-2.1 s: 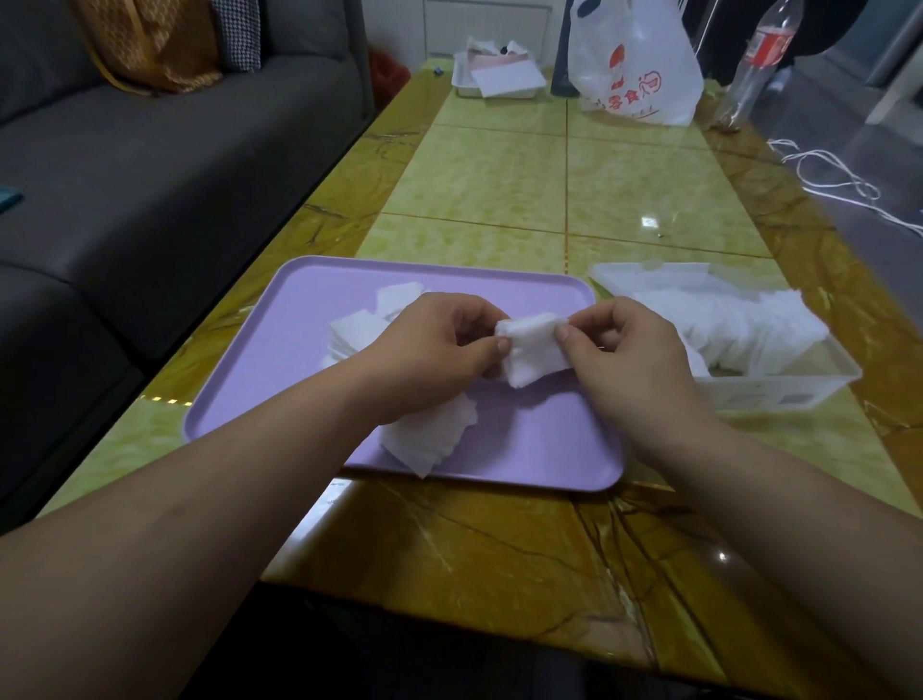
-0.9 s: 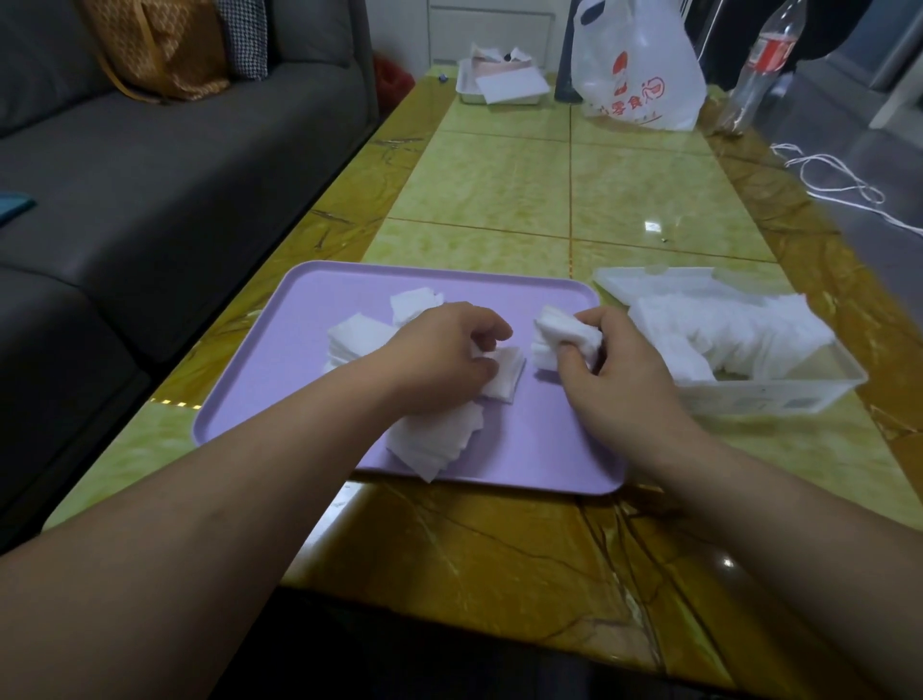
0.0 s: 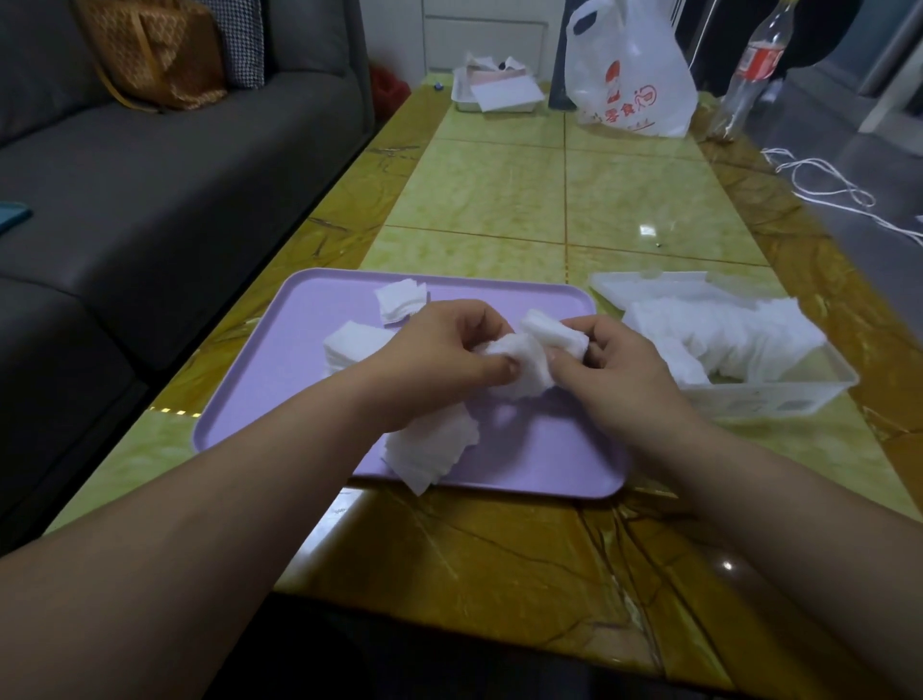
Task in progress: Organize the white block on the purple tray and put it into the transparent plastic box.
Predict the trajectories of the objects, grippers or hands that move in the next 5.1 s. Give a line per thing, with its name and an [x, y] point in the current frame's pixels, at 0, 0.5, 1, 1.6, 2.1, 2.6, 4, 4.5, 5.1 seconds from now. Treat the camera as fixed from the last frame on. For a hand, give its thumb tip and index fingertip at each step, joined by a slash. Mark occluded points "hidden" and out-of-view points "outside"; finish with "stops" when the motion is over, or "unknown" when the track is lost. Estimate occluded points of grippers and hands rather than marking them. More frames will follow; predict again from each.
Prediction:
white cotton pad stack: [554, 335] [545, 347] [529, 350] [526, 365] [607, 316] [753, 326] hidden hidden hidden
loose white cotton pad pile: [431, 446] [431, 446] [431, 446] [431, 446] [431, 446] [431, 446] [431, 446] [496, 411] [491, 412]
left hand: [512, 368]/[510, 352] [518, 350]/[513, 346] [516, 356]/[499, 359] [527, 387]/[524, 363] [594, 338]/[593, 325] [715, 368]/[710, 348] [497, 364]/[487, 349] [515, 415]/[492, 361] [494, 414]/[494, 368]
right hand: [544, 353]/[546, 337] [550, 361]/[548, 334] [545, 342]/[525, 339] [541, 344]/[524, 326] [618, 340]/[622, 297] [740, 338]/[773, 315] [524, 374]/[538, 398] [520, 395]/[509, 386] [515, 405]/[516, 393]

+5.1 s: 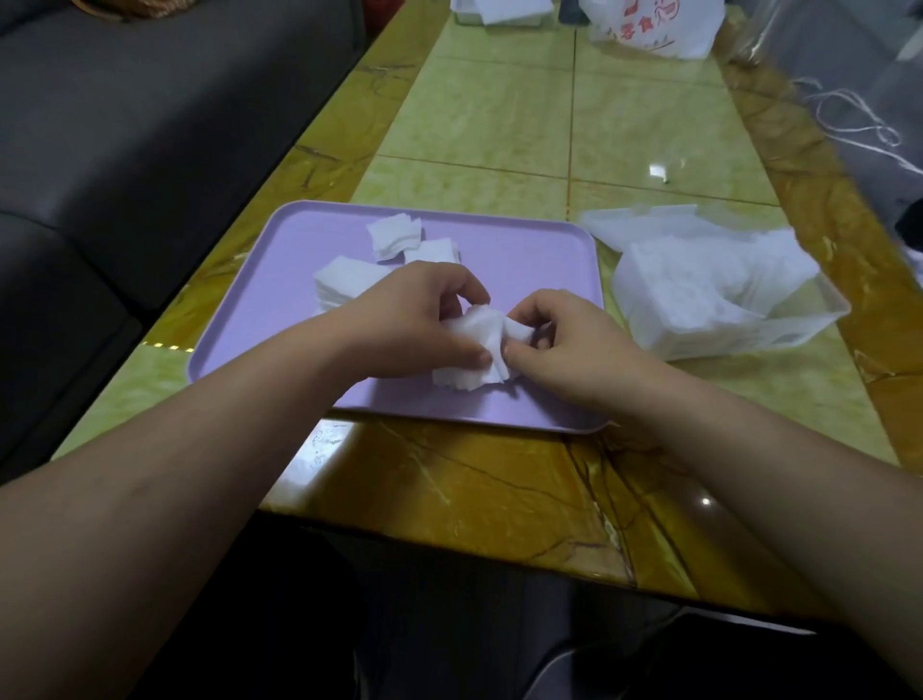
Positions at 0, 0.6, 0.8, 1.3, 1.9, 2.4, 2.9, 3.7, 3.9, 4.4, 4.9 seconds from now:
loose white cotton pad pile: [483, 348] [516, 313] [513, 311] [503, 320] [527, 310] [537, 304] [538, 305] [510, 297] [510, 293] [511, 313] [511, 313]
left hand: [487, 351]/[487, 305] [463, 316]/[483, 277] [486, 319]/[483, 317] [490, 310]/[497, 306] [456, 334]/[455, 318] [468, 284]/[459, 272] [471, 281]/[482, 277] [470, 283]/[477, 271] [485, 287]/[498, 261] [493, 298]/[508, 283] [494, 295]/[506, 291]
right hand: [508, 342]/[510, 331] [528, 315]/[512, 305] [533, 312]/[511, 274] [522, 307]/[507, 287] [531, 310]/[528, 304] [537, 304]/[538, 302] [538, 302]/[538, 301] [545, 299]/[541, 291] [543, 300]/[529, 293] [540, 298]/[510, 302] [522, 348]/[512, 291]

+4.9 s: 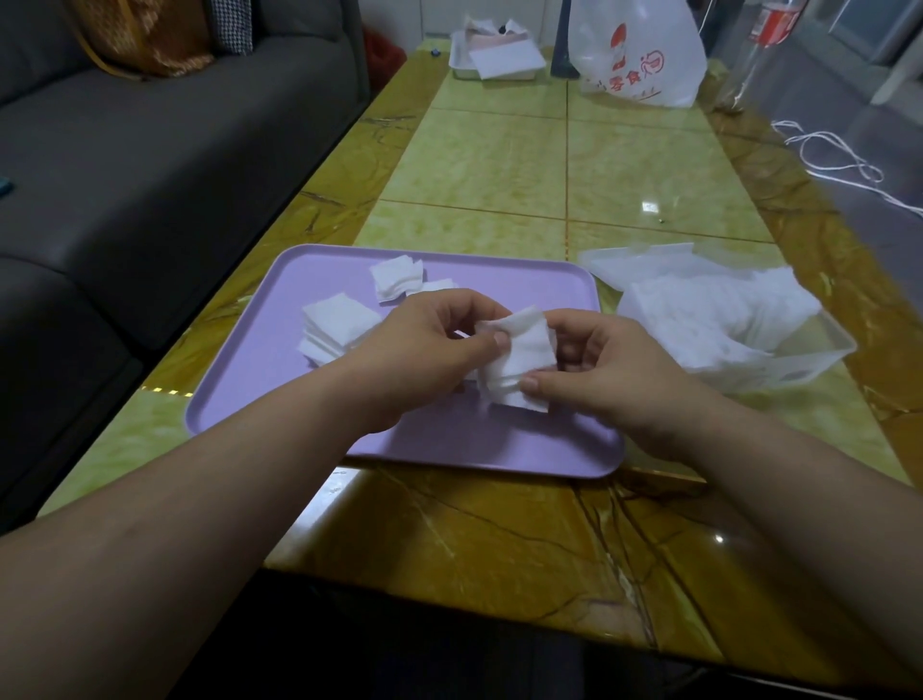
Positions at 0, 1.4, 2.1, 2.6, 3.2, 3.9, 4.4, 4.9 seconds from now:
loose white cotton pad pile: [516, 358] [523, 367] [527, 359] [524, 357] [517, 358] [544, 342] [553, 332] [526, 354]
left hand: [498, 337]/[509, 333] [509, 359]/[511, 344] [511, 349]/[514, 328] [513, 367]/[511, 317] [519, 377]/[516, 363] [488, 346]/[475, 323] [464, 368]/[469, 360] [512, 354]/[504, 354]
right hand: [527, 391]/[515, 333] [545, 358]/[525, 343] [552, 335]/[532, 331] [543, 367]/[524, 342] [534, 329]/[511, 315] [553, 348]/[543, 301] [561, 335]/[559, 292] [529, 354]/[529, 323]

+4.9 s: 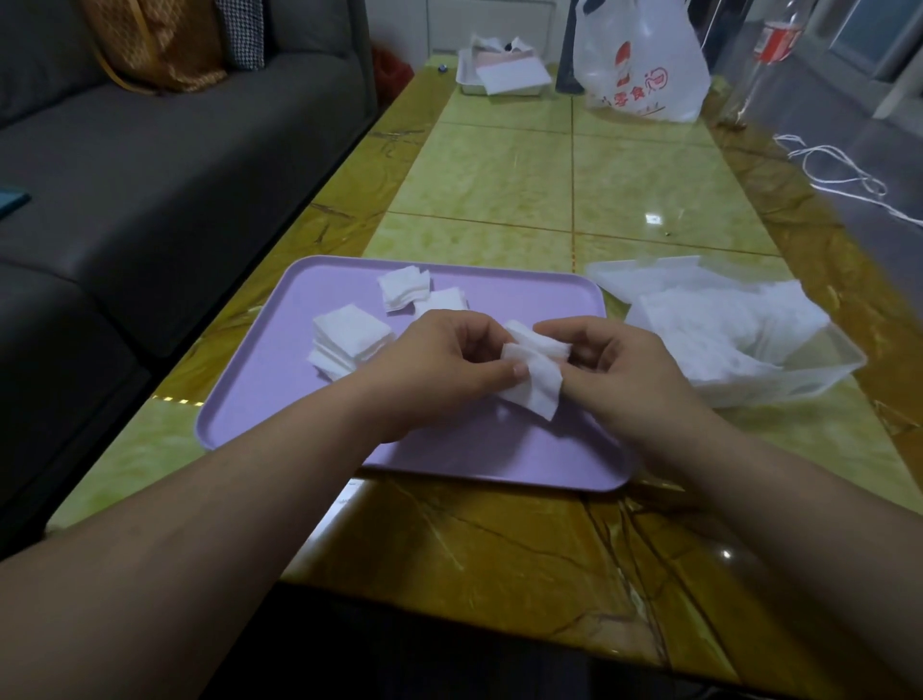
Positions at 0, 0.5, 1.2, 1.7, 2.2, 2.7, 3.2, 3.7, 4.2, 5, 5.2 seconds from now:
loose white cotton pad pile: [535, 365] [526, 361] [524, 369] [580, 328] [808, 303] [777, 336] hidden hidden hidden hidden hidden
small white cotton pad stack: [404, 287] [404, 287] [404, 287] [404, 287] [404, 287] [404, 287] [404, 287] [404, 287] [404, 287] [493, 345] [489, 328]
square white cotton pad stack: [441, 302] [441, 302] [441, 302] [441, 302] [441, 302] [441, 302] [441, 302] [441, 302] [498, 347] [517, 417] [535, 394]
left hand: [521, 366]/[512, 365] [510, 356]/[494, 355] [510, 377]/[510, 360] [560, 337]/[567, 329] [725, 337]/[727, 323] [716, 347]/[715, 339] [724, 358]/[724, 358] [469, 319]/[456, 285] [503, 345]/[499, 309] [471, 351]/[493, 332] [470, 337]/[474, 326]
right hand: [538, 366]/[538, 334] [529, 365]/[531, 333] [549, 375]/[525, 324] [582, 340]/[574, 322] [793, 312]/[811, 303] [756, 348]/[821, 363] [753, 347]/[774, 364] [518, 348]/[516, 324] [522, 359]/[514, 321] [511, 417]/[535, 391] [530, 383]/[550, 364]

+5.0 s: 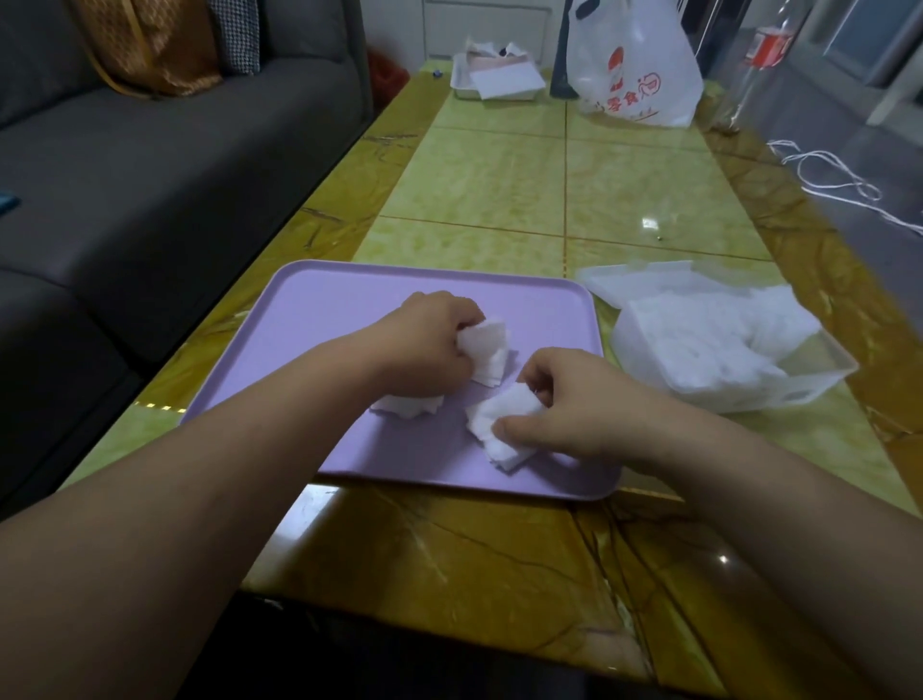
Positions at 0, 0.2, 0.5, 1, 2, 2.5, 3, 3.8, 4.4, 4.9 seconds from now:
small white cotton pad stack: [483, 351] [478, 333] [477, 297] [515, 332] [506, 339] [514, 339] [515, 338] hidden hidden hidden
square white cotton pad stack: [505, 424] [523, 400] [531, 352] [530, 342] [523, 340] [519, 340] [517, 339] [525, 367] [528, 365] [529, 356]
tall white cotton pad stack: [407, 404] [407, 404] [407, 404] [407, 404] [407, 404] [407, 404] [407, 404] [407, 404] [407, 404] [441, 395]
left hand: [460, 357]/[482, 337] [458, 342]/[461, 331] [464, 290]/[462, 306] [486, 339]/[490, 342] [472, 323]/[467, 343] [487, 329]/[483, 331] [495, 331]/[490, 330] [518, 374]/[515, 356] [458, 331]/[452, 309] [464, 391]/[462, 345]
right hand: [498, 424]/[524, 397] [518, 390]/[539, 371] [547, 353]/[535, 337] [539, 344]/[533, 322] [547, 341]/[539, 312] [542, 347]/[532, 316] [530, 356]/[528, 313] [532, 335]/[520, 313] [532, 372]/[519, 324] [527, 364]/[525, 333]

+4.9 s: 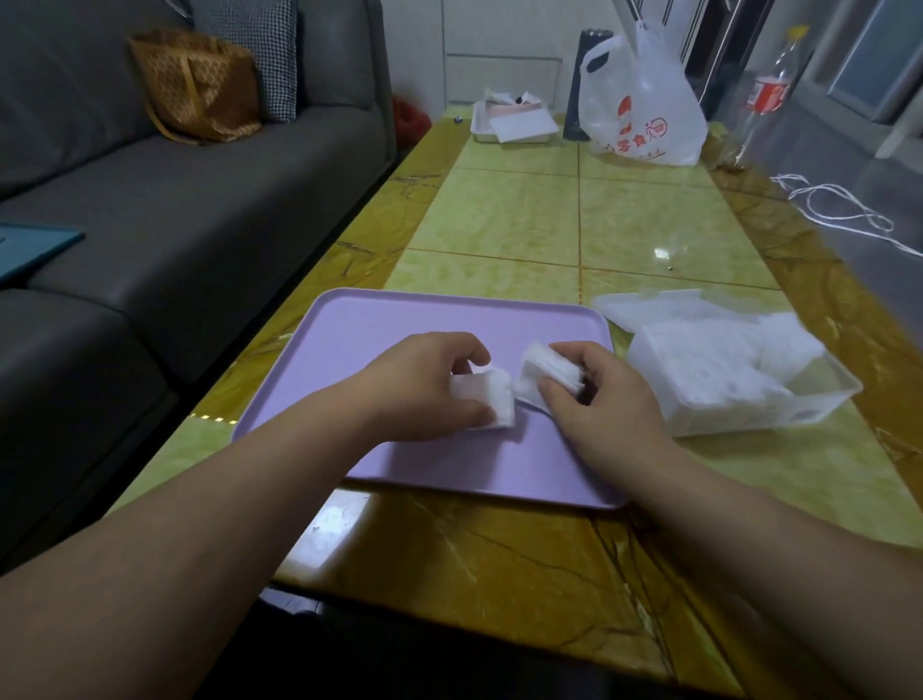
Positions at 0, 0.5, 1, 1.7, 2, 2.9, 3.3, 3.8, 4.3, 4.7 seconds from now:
square white cotton pad stack: [549, 375] [558, 364] [551, 373] [541, 384] [546, 394] [661, 312] [837, 319] [780, 368] hidden hidden
tall white cotton pad stack: [483, 397] [498, 357] [545, 405] [540, 394] [549, 398] [714, 310] [892, 312] hidden hidden hidden
left hand: [490, 406]/[487, 365] [495, 378]/[491, 359] [523, 412]/[532, 388] [523, 399]/[521, 380] [535, 405]/[532, 379] [646, 331]/[633, 326] [746, 362]/[753, 355] [740, 371]/[740, 363] [721, 374]/[730, 380] [489, 349]/[497, 327]
right hand: [548, 382]/[545, 354] [563, 369]/[564, 335] [558, 397]/[547, 361] [536, 417]/[539, 362] [564, 403]/[538, 368] [656, 313]/[670, 295] [810, 337]/[833, 302] [768, 374]/[793, 374] [780, 369]/[802, 372] [556, 384]/[546, 375]

